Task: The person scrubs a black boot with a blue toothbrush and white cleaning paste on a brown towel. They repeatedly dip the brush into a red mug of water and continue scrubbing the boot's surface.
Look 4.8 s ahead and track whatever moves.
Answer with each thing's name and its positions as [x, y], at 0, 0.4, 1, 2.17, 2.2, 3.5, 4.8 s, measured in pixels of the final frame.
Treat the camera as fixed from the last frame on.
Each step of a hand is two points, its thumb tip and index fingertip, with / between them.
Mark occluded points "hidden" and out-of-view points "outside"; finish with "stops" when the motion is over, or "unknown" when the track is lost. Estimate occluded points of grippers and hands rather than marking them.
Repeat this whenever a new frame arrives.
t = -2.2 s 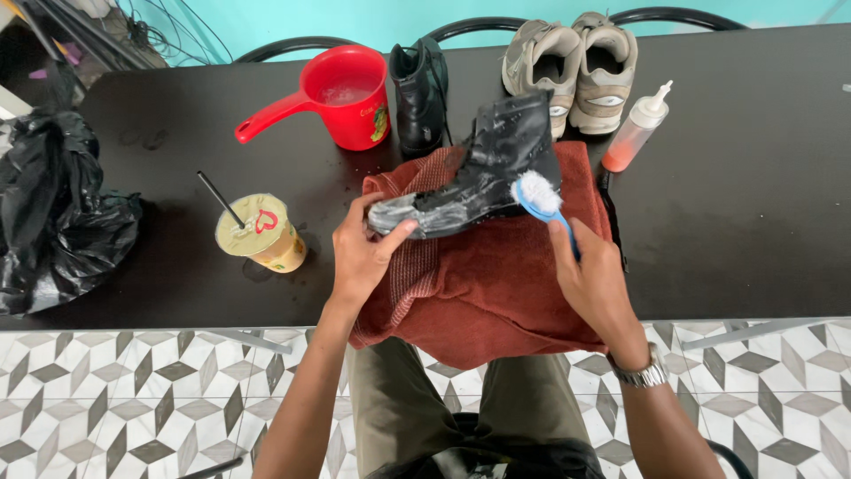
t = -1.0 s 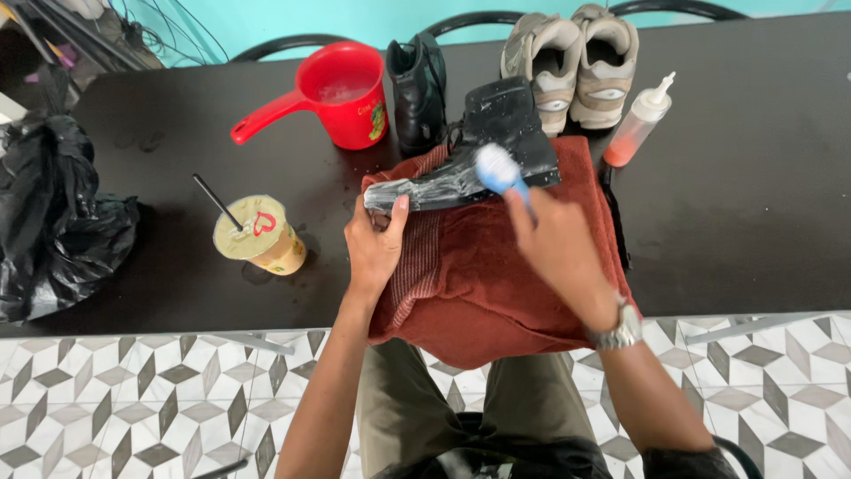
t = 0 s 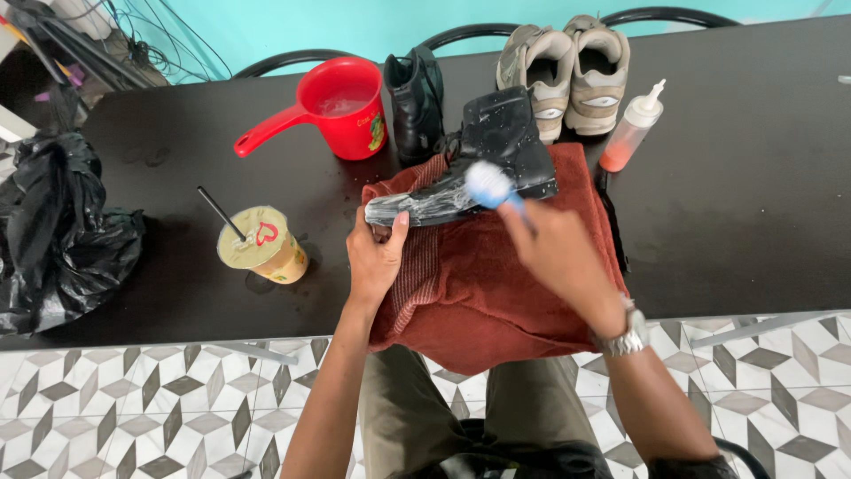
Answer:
blue brush with white bristles: [516, 206] [507, 190] [487, 200] [537, 217] [545, 211] [576, 163] [574, 170]
right hand: [503, 215]/[521, 241] [490, 201]/[515, 227] [478, 202]/[513, 228] [527, 222]/[547, 246] [530, 217]/[550, 242] [567, 167]/[588, 199] [561, 179]/[597, 206]

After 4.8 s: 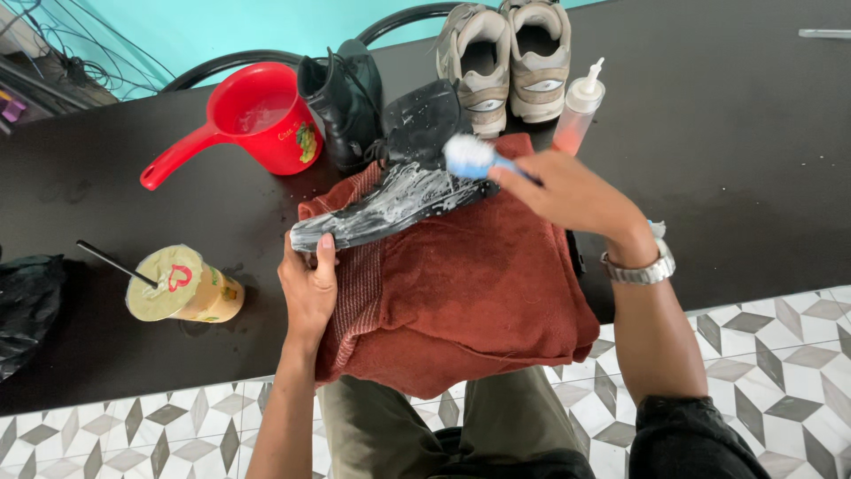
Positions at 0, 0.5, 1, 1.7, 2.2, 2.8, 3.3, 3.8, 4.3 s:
blue brush with white bristles: [507, 166] [519, 169] [504, 181] [531, 172] [501, 178] [486, 165] [482, 171] [496, 146] [481, 161]
right hand: [493, 177]/[535, 203] [511, 176]/[557, 201] [494, 192]/[536, 211] [520, 178]/[571, 198] [493, 190]/[533, 205] [468, 178]/[515, 193] [470, 180]/[512, 190] [480, 152]/[524, 178] [462, 172]/[507, 184]

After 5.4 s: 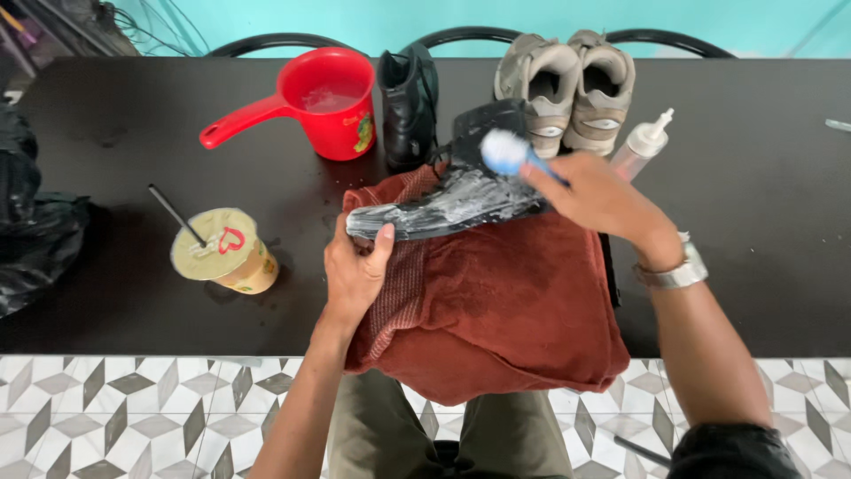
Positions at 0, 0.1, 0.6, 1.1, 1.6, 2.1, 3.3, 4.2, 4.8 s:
black leather boot with soap foam: [468, 189] [468, 189] [469, 195] [491, 233] [491, 233] [488, 233] [469, 231] [472, 229] [479, 223]
blue brush with white bristles: [537, 164] [537, 164] [536, 170] [577, 256] [600, 235] [571, 254] [542, 236] [557, 226] [548, 270]
left hand: [392, 224]/[366, 227] [393, 228]/[367, 232] [395, 233]/[370, 228] [409, 310]/[364, 255] [478, 259]/[461, 233] [502, 184]/[493, 190] [477, 176]/[484, 187] [479, 176]/[488, 190] [479, 166]/[483, 180]
right hand: [525, 176]/[568, 200] [523, 168]/[567, 203] [519, 168]/[561, 209] [563, 261]/[609, 297] [588, 240]/[610, 274] [556, 257]/[585, 284] [532, 238]/[554, 266] [541, 235]/[563, 262] [536, 274]/[564, 295]

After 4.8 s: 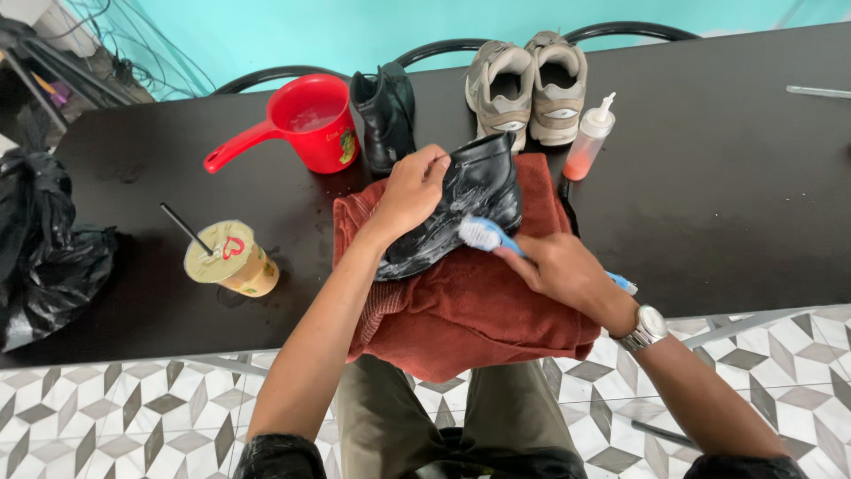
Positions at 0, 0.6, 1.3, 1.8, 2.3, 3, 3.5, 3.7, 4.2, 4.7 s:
blue brush with white bristles: [513, 246] [533, 226] [515, 215] [503, 211] [358, 76] [337, 105] [330, 90] [333, 91] [336, 105] [335, 106]
left hand: [443, 160]/[450, 173] [441, 162]/[448, 175] [438, 171]/[443, 178] [388, 210]/[380, 194] [308, 152]/[277, 110] [311, 164]/[280, 121] stops
right hand: [502, 251]/[530, 267] [518, 236]/[544, 251] [503, 222]/[530, 240] [500, 227]/[515, 232] [347, 81]/[366, 81] [317, 108]/[331, 110] [309, 89]/[333, 100] [313, 91]/[337, 102] [313, 113]/[332, 108] [326, 111]/[345, 117]

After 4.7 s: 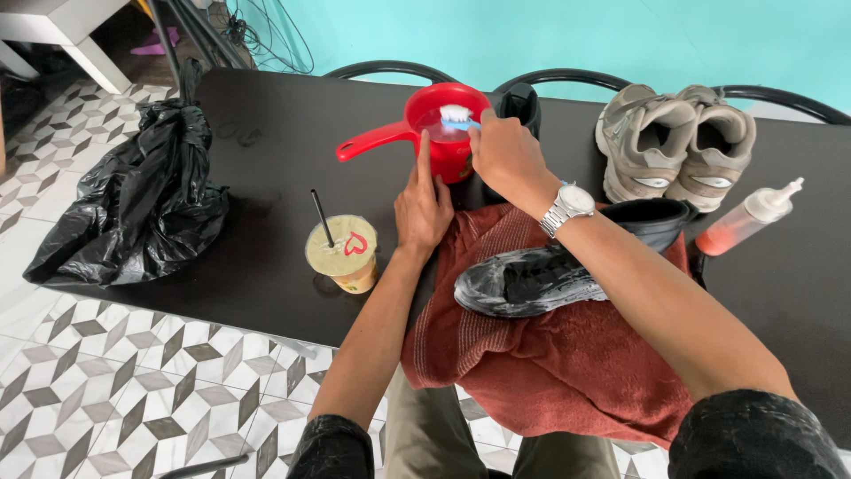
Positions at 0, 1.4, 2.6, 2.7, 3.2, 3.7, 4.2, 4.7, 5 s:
black leather boot with soap foam: [565, 273] [593, 274] [561, 278] [563, 281] [554, 280] [552, 274] [558, 275] stops
blue brush with white bristles: [481, 128] [717, 348] [680, 309] [666, 316] [663, 303] [668, 299] [703, 296] [691, 319] [706, 311]
left hand: [439, 181]/[425, 131] [637, 237]/[629, 260] [603, 236]/[604, 234] [625, 237]/[623, 230] [576, 238]/[582, 230] [589, 233]/[594, 228] [598, 233]/[603, 225] [595, 233]/[603, 236] [578, 229]/[593, 248]
right hand: [473, 131]/[486, 139] [712, 350]/[704, 382] [667, 309]/[686, 341] [654, 319]/[669, 354] [644, 306]/[665, 340] [648, 306]/[668, 338] [689, 299]/[705, 330] [670, 323]/[688, 356] [695, 316]/[707, 352]

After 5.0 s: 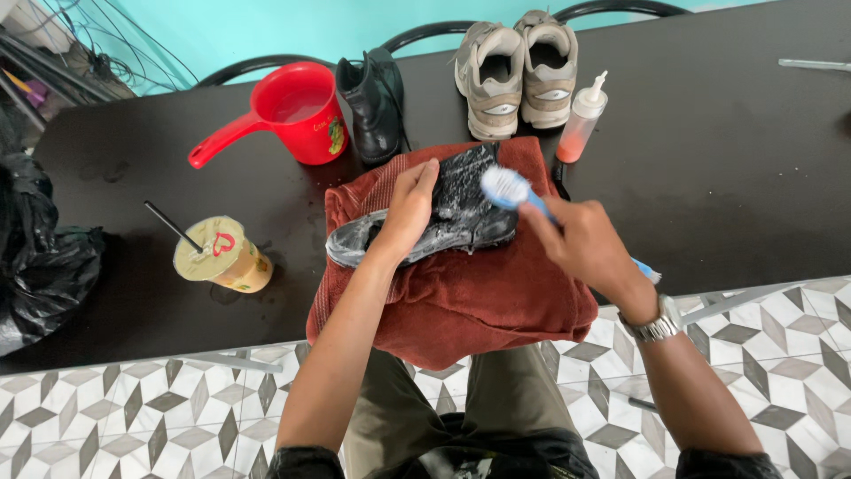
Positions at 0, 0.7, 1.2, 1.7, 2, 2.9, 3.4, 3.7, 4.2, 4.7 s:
black leather boot with soap foam: [444, 214] [448, 210] [450, 212] [447, 203] [443, 196] [445, 192] [442, 186] [444, 183] [447, 186] [437, 185]
blue brush with white bristles: [537, 204] [520, 233] [526, 227] [541, 214] [539, 203] [559, 201] [548, 218] [544, 217] [551, 218] [543, 209]
left hand: [430, 166]/[452, 179] [431, 149]/[436, 179] [435, 154]/[437, 184] [431, 137]/[439, 164] [434, 139]/[442, 163] [433, 134]/[440, 155] [423, 126]/[438, 146] [425, 123]/[435, 138] [384, 198]/[362, 182] [384, 235]/[327, 191]
right hand: [529, 211]/[548, 239] [508, 242]/[529, 261] [518, 229]/[543, 258] [530, 219]/[552, 248] [535, 206]/[558, 243] [546, 212]/[568, 245] [538, 227]/[566, 258] [535, 219]/[564, 256] [543, 219]/[572, 256] [534, 210]/[560, 249]

